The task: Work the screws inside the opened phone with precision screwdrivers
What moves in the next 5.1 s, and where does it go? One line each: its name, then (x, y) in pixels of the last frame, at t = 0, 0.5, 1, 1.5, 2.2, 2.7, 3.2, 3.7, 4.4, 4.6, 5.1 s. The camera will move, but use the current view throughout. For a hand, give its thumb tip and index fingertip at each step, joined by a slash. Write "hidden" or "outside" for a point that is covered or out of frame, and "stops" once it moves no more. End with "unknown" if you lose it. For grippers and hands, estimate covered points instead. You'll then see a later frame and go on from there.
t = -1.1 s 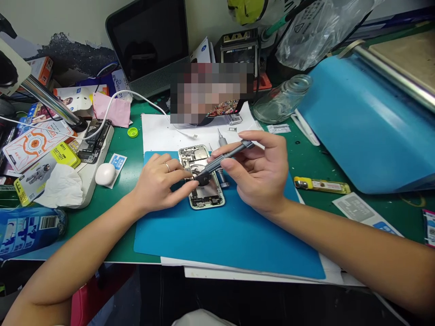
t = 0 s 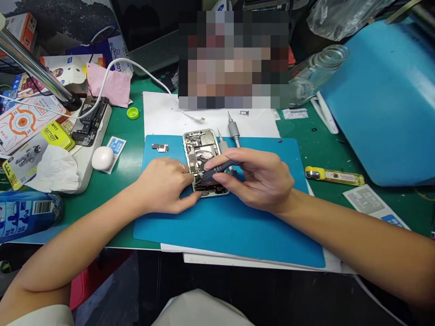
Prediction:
dark grey precision screwdriver: (217, 170) (216, 175) (209, 180) (208, 181) (205, 178) (203, 181) (201, 180) (201, 181) (198, 183) (202, 181) (204, 182)
left hand: (198, 193)/(179, 192) (189, 187)/(179, 192) (194, 187)/(181, 191) (194, 190)/(180, 191) (195, 186)/(180, 188) (195, 186)/(179, 188) (195, 187)/(179, 188) (194, 187)/(180, 189) (195, 188)/(182, 188) (196, 189)/(180, 189) (177, 175)/(169, 182)
right hand: (212, 179)/(224, 156) (212, 184)/(222, 166) (208, 188)/(208, 182) (211, 193)/(210, 177) (213, 184)/(201, 174) (209, 185)/(198, 177) (210, 188)/(198, 182) (209, 186)/(198, 178) (209, 186)/(196, 180) (202, 189)/(199, 179) (204, 186)/(200, 178)

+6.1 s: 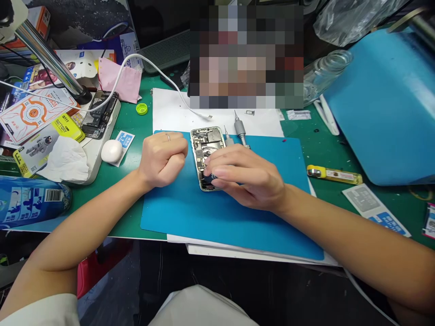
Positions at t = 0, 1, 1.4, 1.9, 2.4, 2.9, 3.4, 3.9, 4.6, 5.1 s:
dark grey precision screwdriver: (210, 178) (216, 170) (216, 172) (222, 167) (221, 170) (299, 149) (280, 133) (257, 136) (245, 142) (262, 193)
left hand: (181, 153)/(176, 165) (195, 162)/(199, 155) (198, 160)/(197, 158) (193, 153)/(196, 154) (198, 156)/(197, 157) (196, 154)/(199, 152) (200, 159)/(196, 143) (196, 159)/(194, 146) (194, 158)/(194, 148) (196, 155)/(197, 145)
right hand: (214, 180)/(209, 175) (223, 176)/(218, 165) (222, 177)/(212, 170) (217, 177)/(214, 168) (216, 174)/(208, 165) (253, 159)/(313, 110) (278, 159)/(258, 155) (252, 152)/(240, 139) (242, 152)/(230, 152) (266, 216)/(251, 209)

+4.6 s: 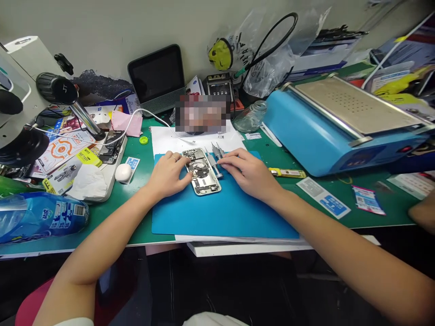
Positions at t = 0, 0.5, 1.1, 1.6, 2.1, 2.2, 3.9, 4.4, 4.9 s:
dark grey precision screwdriver: (222, 156) (238, 187) (242, 192) (243, 190) (245, 169) (234, 156) (220, 158) stops
blue foil snack pouch with gold lettering: hidden outside outside outside outside outside outside (360, 238) (234, 310)
left hand: (191, 172)/(189, 165) (191, 169)/(191, 163) (185, 158)/(191, 159) (190, 160)/(193, 161) (187, 159)/(192, 161) (187, 159)/(191, 161) (189, 159)/(191, 158) outside/(329, 246) outside/(233, 311)
right hand: (223, 164)/(215, 165) (252, 210)/(239, 205) (248, 215)/(242, 195) (253, 216)/(236, 203) (252, 189)/(240, 185) (242, 174)/(230, 172) outside unknown

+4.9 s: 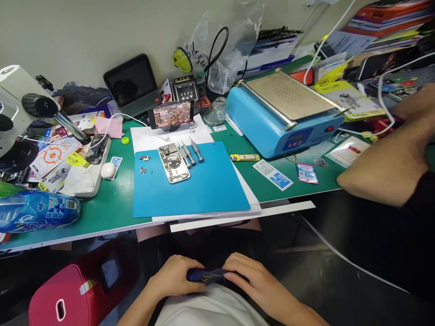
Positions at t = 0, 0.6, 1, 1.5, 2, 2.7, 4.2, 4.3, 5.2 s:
blue foil snack pouch with gold lettering: (206, 274) (217, 294) (201, 285) (207, 300) (213, 291) (215, 285) (207, 266) (203, 264) (384, 139)
left hand: (206, 290)/(207, 277) (214, 309)/(203, 296) (189, 288)/(189, 272) (188, 312)/(182, 277) (200, 306)/(196, 276) (197, 300)/(201, 279) (205, 287)/(205, 258) (203, 284)/(203, 256) (201, 268)/(204, 253)
right hand: (225, 269)/(224, 277) (238, 293)/(239, 314) (221, 290)/(219, 302) (225, 320)/(205, 306) unknown

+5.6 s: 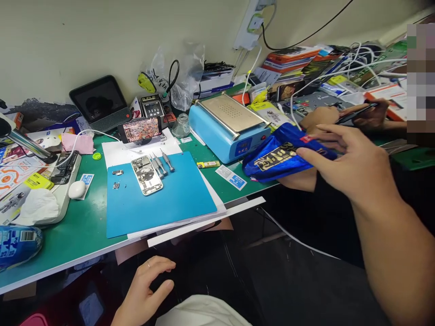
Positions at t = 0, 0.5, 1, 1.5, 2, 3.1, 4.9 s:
silver precision screwdriver: (167, 161) (167, 161) (164, 162) (168, 161) (168, 161) (168, 161) (168, 170)
blue foil snack pouch with gold lettering: (285, 154) (284, 157) (254, 169) stops
left hand: (171, 280)/(177, 268) (136, 248)/(146, 248) (123, 179)/(124, 182) (133, 183)/(140, 177) (138, 187)/(144, 184) (137, 187)/(143, 185) unknown
right hand: (293, 151)/(309, 128) (263, 183)/(258, 177) (167, 168)/(164, 172) (171, 170)/(166, 175) (171, 168)/(168, 173) (171, 172)/(169, 173) (166, 172)/(164, 171)

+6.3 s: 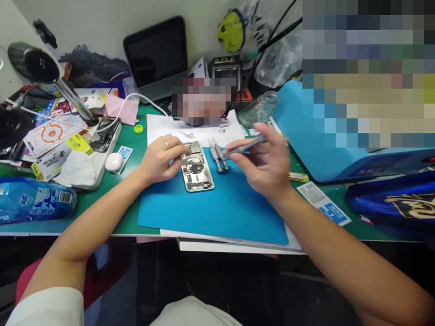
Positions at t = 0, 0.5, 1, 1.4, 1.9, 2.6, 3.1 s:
silver precision screwdriver: (243, 148) (177, 188) (177, 188) (185, 180) (220, 142) stops
left hand: (179, 157)/(189, 158) (173, 153)/(180, 158) (175, 152)/(181, 157) (172, 150)/(178, 156) (193, 165)/(192, 161) (194, 161)/(193, 159) (193, 161)/(192, 160)
right hand: (231, 159)/(253, 129) (169, 196)/(167, 189) (173, 195)/(172, 188) (177, 188)/(179, 180) (213, 145)/(223, 126) stops

